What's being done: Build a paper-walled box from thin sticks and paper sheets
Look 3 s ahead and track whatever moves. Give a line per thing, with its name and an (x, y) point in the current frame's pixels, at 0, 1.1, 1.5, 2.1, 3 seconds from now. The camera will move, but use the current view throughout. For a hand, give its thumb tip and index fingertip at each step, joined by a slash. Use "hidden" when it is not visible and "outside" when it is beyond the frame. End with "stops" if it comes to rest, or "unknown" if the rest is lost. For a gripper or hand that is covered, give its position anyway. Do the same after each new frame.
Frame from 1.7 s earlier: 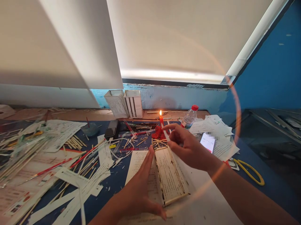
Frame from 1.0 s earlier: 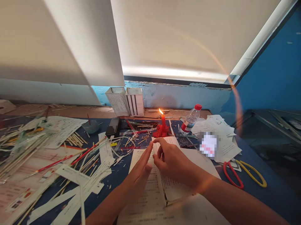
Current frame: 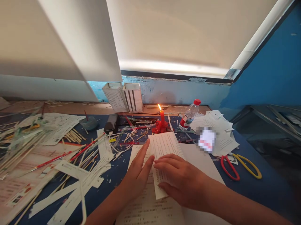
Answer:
left hand: (151, 157)/(148, 140) (164, 152)/(162, 137) (165, 155)/(163, 136) (164, 155)/(161, 137) (167, 153)/(161, 137)
right hand: (163, 185)/(154, 168) (163, 204)/(157, 177) (166, 203)/(159, 179) (165, 205)/(159, 183) (166, 206)/(161, 181)

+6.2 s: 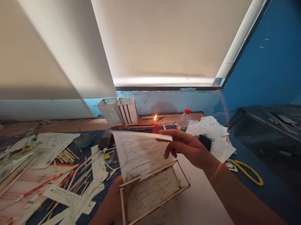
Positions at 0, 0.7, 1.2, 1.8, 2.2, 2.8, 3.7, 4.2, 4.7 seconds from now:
stick-frame box with printed paper walls and flap: (151, 184) (154, 185) (150, 185) (150, 185) (149, 182) (149, 184) (150, 186) (151, 191) (150, 192)
left hand: (141, 176)/(145, 175) (137, 182)/(141, 170) (135, 184)/(139, 171) (136, 185)/(137, 178) (136, 184)/(137, 176) (135, 184)/(136, 177) (136, 187)/(139, 173) (140, 187)/(144, 170) (139, 190)/(142, 177)
right hand: (172, 142)/(162, 133) (179, 173)/(170, 164) (174, 172)/(166, 170) (169, 179)/(163, 176) (166, 179)/(162, 175) (166, 180)/(161, 176) (167, 181)/(163, 178) (165, 181)/(159, 178) (164, 186)/(156, 177)

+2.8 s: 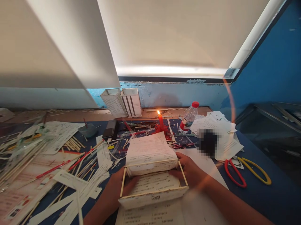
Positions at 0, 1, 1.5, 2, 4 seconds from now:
stick-frame box with printed paper walls and flap: (152, 176) (154, 178) (155, 183) (153, 184) (152, 182)
left hand: (139, 176)/(140, 168) (140, 179)/(142, 165) (144, 179)/(147, 162) (143, 182)/(146, 169) unknown
right hand: (170, 173)/(165, 169) (171, 175)/(166, 171) (169, 175)/(163, 172) (168, 180)/(160, 170) (171, 175)/(163, 170)

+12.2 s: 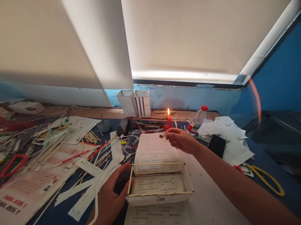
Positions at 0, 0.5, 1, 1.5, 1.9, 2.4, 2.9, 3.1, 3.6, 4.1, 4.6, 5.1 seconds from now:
short glue stick with blackened tip: (164, 136) (138, 153) (136, 158) (136, 159) (140, 159) (153, 159) (150, 159) (145, 159) (155, 159) (171, 157) (157, 158) (175, 158)
left hand: (132, 177)/(129, 163) (132, 173)/(133, 171) (132, 171)/(134, 170) (132, 172)/(133, 169) (132, 172)/(133, 171) stops
right hand: (167, 134)/(168, 135) (140, 151)/(140, 152) (138, 154)/(139, 156) (137, 157)/(138, 157) (142, 157)/(142, 159) (153, 156)/(153, 158) (148, 156)/(149, 158) (144, 156)/(145, 158) (154, 156)/(154, 158) (169, 155)/(169, 158) (156, 156)/(157, 158) (175, 155)/(174, 157)

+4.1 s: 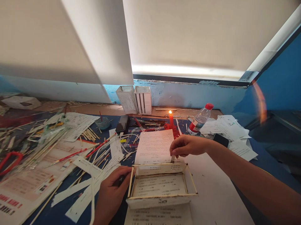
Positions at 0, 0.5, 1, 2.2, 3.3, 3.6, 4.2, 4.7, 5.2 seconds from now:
short glue stick with blackened tip: (173, 158) (158, 159) (178, 159) (185, 159) (179, 143) (180, 143) hidden hidden hidden
left hand: (133, 173)/(133, 171) (134, 173)/(134, 172) (133, 174)/(133, 172) (134, 175)/(133, 173) (129, 161)/(134, 154) (133, 157)/(137, 151) (131, 162)/(132, 156) (133, 177)/(136, 165) (138, 178)/(142, 164)
right hand: (172, 156)/(172, 158) (158, 157)/(158, 159) (178, 156)/(177, 158) (186, 156)/(183, 159) (179, 144)/(181, 147) (181, 146)/(182, 147) (186, 158)/(180, 140) (189, 159)/(189, 135) (193, 167)/(196, 138)

